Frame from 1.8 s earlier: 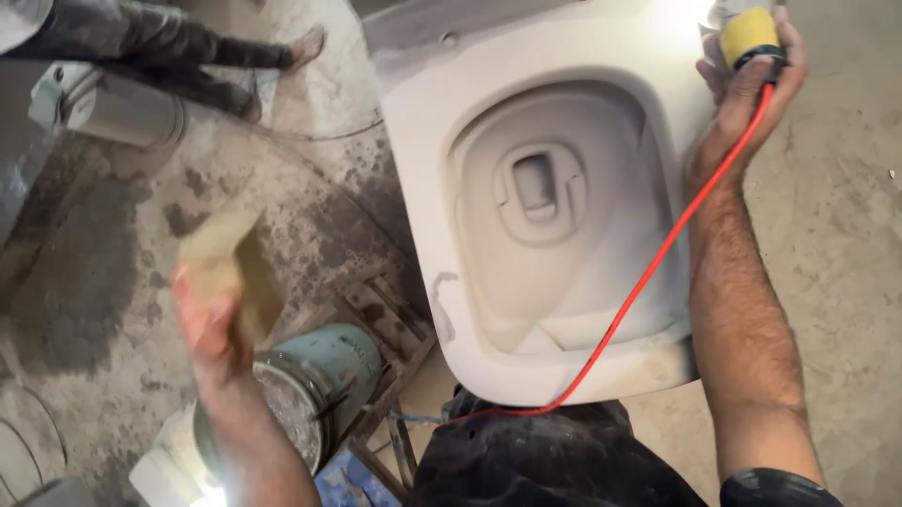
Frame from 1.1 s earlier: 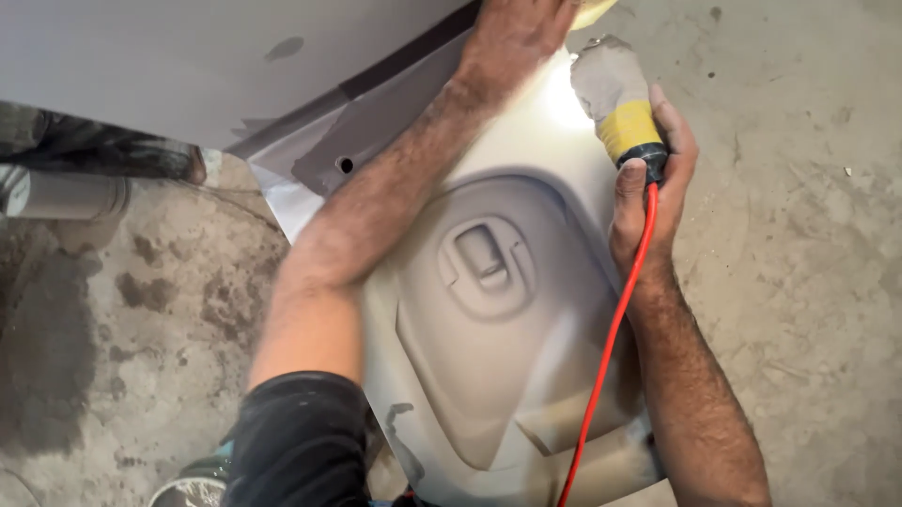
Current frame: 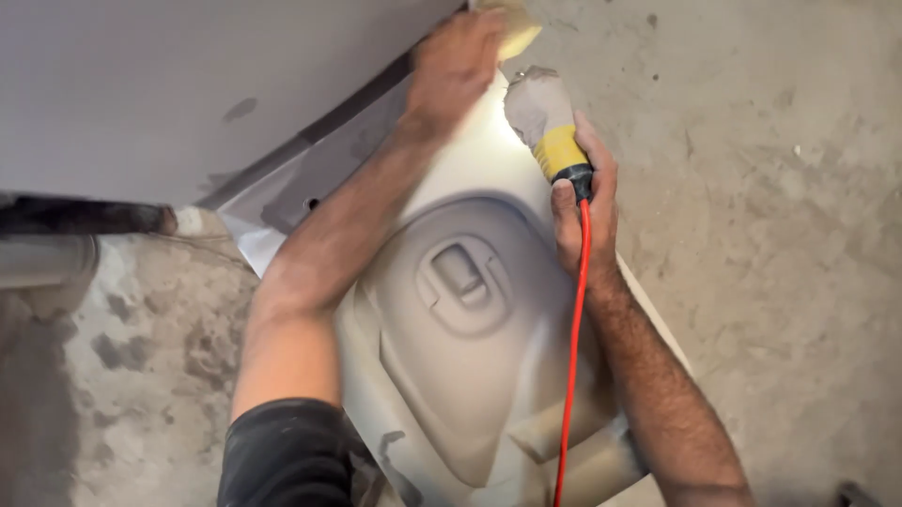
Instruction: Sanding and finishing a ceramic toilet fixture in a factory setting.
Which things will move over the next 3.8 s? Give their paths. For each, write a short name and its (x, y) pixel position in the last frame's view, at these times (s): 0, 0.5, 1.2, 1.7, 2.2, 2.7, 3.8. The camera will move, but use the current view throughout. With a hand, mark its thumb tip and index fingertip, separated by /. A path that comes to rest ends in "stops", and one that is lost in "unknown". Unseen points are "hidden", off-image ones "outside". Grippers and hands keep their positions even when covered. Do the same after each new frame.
yellow sponge: (513, 28) (296, 227) (489, 79) (236, 283) outside outside outside
yellow work lamp with red cord: (550, 130) (539, 163) (548, 151) (478, 176) (318, 360) (217, 480) outside
left hand: (465, 67)/(473, 40) (291, 256)/(276, 224) (452, 124)/(485, 66) (224, 333)/(225, 295) outside outside outside
right hand: (557, 186)/(584, 133) (547, 208)/(571, 159) (564, 200)/(590, 152) (517, 203)/(521, 148) (359, 380)/(341, 323) (244, 488)/(229, 451) outside

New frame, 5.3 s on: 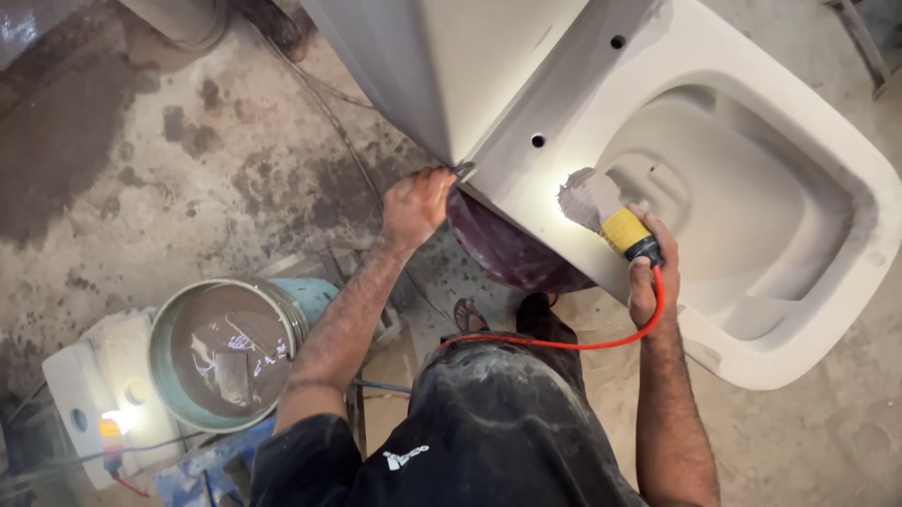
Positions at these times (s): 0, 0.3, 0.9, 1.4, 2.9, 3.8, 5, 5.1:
yellow work lamp with red cord: (610, 217) (614, 219) (593, 224) (627, 181) (857, 102) (867, 101) (855, 106) (855, 106)
small hooked metal tool: (461, 172) (477, 159) (367, 153) hidden (490, 76) (478, 75) (247, 274) (272, 256)
unglazed ceramic toilet: (662, 176) (662, 176) (678, 216) (670, 179) (650, 206) stops
left hand: (454, 182)/(442, 181) (462, 167)/(459, 171) (373, 171)/(366, 180) (280, 338)/(277, 327) (477, 87)/(467, 87) (473, 84)/(462, 83) (275, 282)/(262, 276) (278, 329)/(264, 333)
right hand: (639, 256)/(649, 214) (637, 259)/(647, 225) (602, 265)/(620, 234) (654, 246)/(679, 200) (878, 139)/(887, 114) (894, 139)/outside (892, 139)/(896, 112) (889, 142)/(891, 117)

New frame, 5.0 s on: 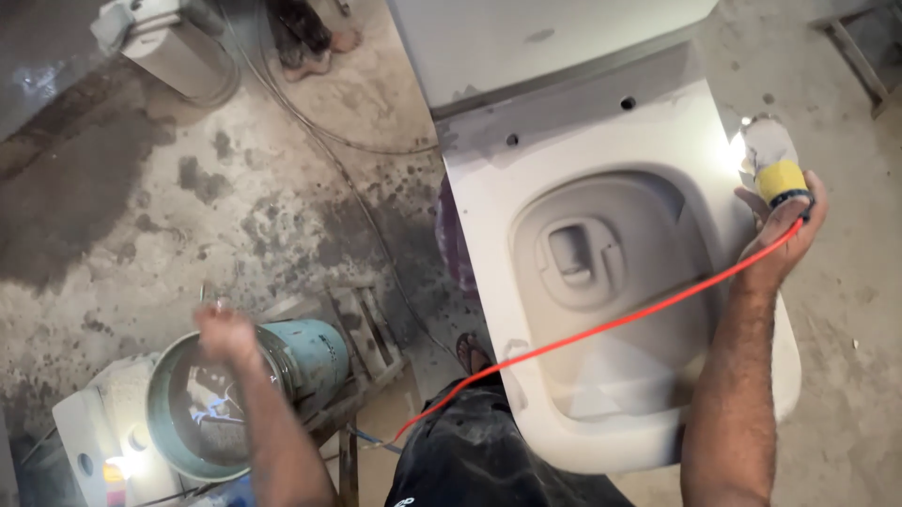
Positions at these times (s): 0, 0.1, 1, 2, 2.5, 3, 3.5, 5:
yellow work lamp with red cord: (774, 166) (774, 166) (762, 185) (772, 191) (762, 208) (729, 228) (755, 179) (745, 174)
small hooked metal tool: (206, 297) (231, 281) (520, 96) (460, 113) (218, 330) (381, 228) (611, 83) (485, 103)
left hand: (234, 306)/(221, 300) (236, 354)/(222, 357) (516, 122)/(510, 86) (478, 134)/(468, 119) (241, 329)/(232, 329) (222, 338)/(211, 348) (574, 109)/(592, 88) (496, 131)/(493, 113)
right hand: (804, 199)/(810, 174) (802, 201)/(807, 178) (799, 220)/(799, 197) (829, 234)/(812, 201) (812, 250)/(783, 216) (757, 238)/(749, 207) (791, 217)/(796, 187) (789, 205)/(785, 181)

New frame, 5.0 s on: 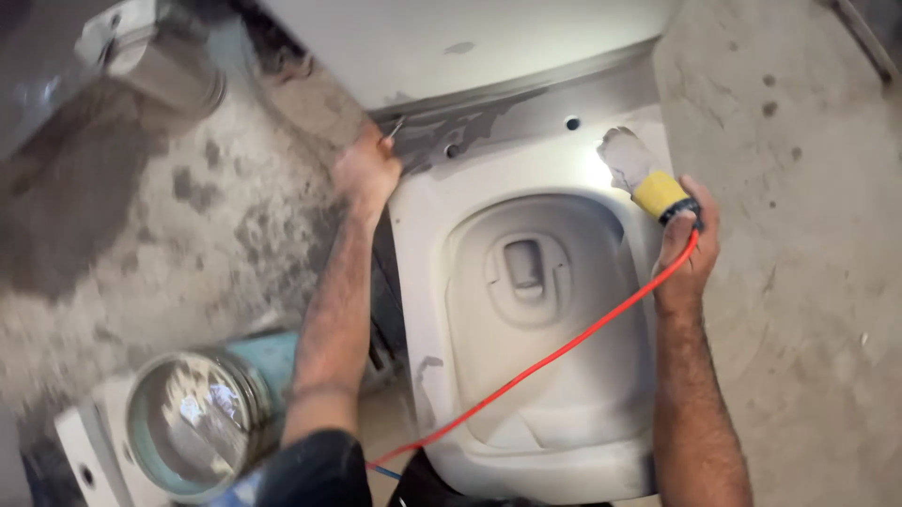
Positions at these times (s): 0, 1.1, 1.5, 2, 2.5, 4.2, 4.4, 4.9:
yellow work lamp with red cord: (645, 179) (646, 235) (688, 166) (727, 163) (727, 158) (722, 161) (729, 159) (731, 171)
small hooked metal tool: (393, 130) (475, 113) (512, 106) (658, 49) (597, 62) (504, 90) (604, 58) hidden
left hand: (410, 156)/(405, 138) (185, 427)/(182, 416) (486, 128)/(499, 107) (612, 87)/(623, 60) (610, 89)/(609, 79) (531, 106)/(529, 92) (578, 96)/(565, 82) (249, 154)/(264, 150)
right hand: (688, 210)/(690, 181) (620, 226)/(619, 189) (710, 207)/(727, 175) (744, 204)/(760, 178) (736, 206)/(758, 180) (741, 205)/(765, 179) (747, 204)/(768, 178) (741, 207)/(758, 191)

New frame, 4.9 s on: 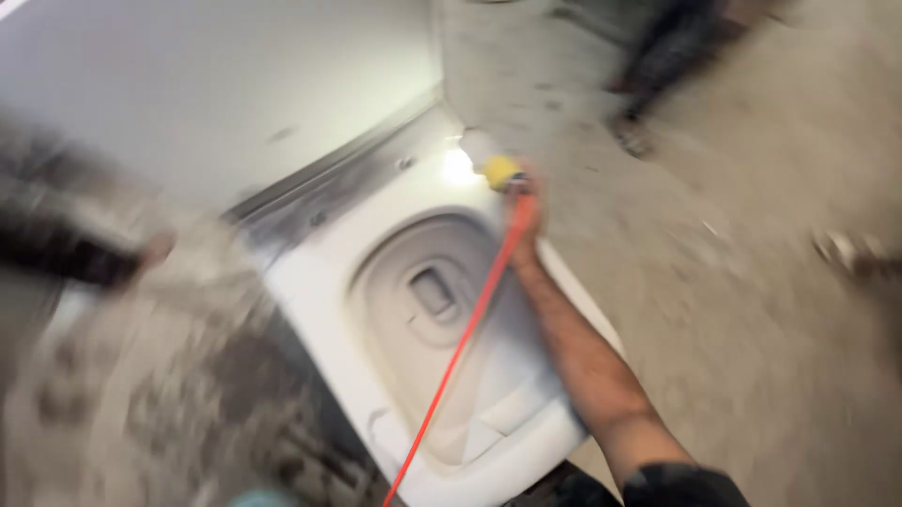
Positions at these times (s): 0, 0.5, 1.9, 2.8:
yellow work lamp with red cord: (492, 163) (489, 171) (461, 153) (457, 160)
small hooked metal tool: hidden hidden (385, 75) (369, 123)
left hand: (93, 403)/(108, 388) (120, 381)/(139, 359) (377, 118)/(369, 104) (371, 145)/(364, 144)
right hand: (515, 183)/(520, 164) (502, 195)/(511, 168) (473, 181)/(490, 152) (468, 183)/(486, 151)

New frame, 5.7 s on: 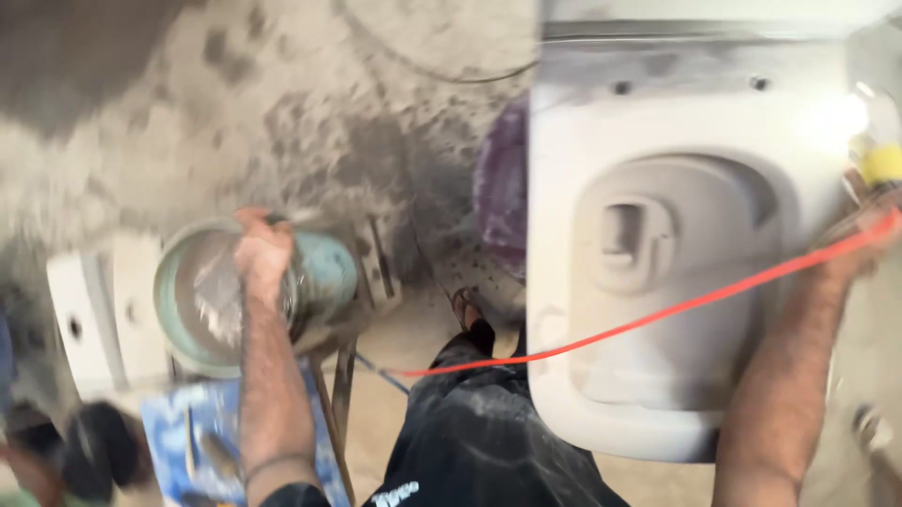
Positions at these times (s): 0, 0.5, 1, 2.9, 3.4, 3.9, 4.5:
yellow sponge: (267, 254) (267, 254) (267, 254) (267, 254) (267, 254) (293, 254) outside
left hand: (286, 223)/(260, 209) (758, 78)/(778, 62) (470, 114)/(465, 91) (294, 323)/(288, 294) (353, 285)/(347, 279) (308, 242)/(287, 220) (850, 95)/(879, 74)

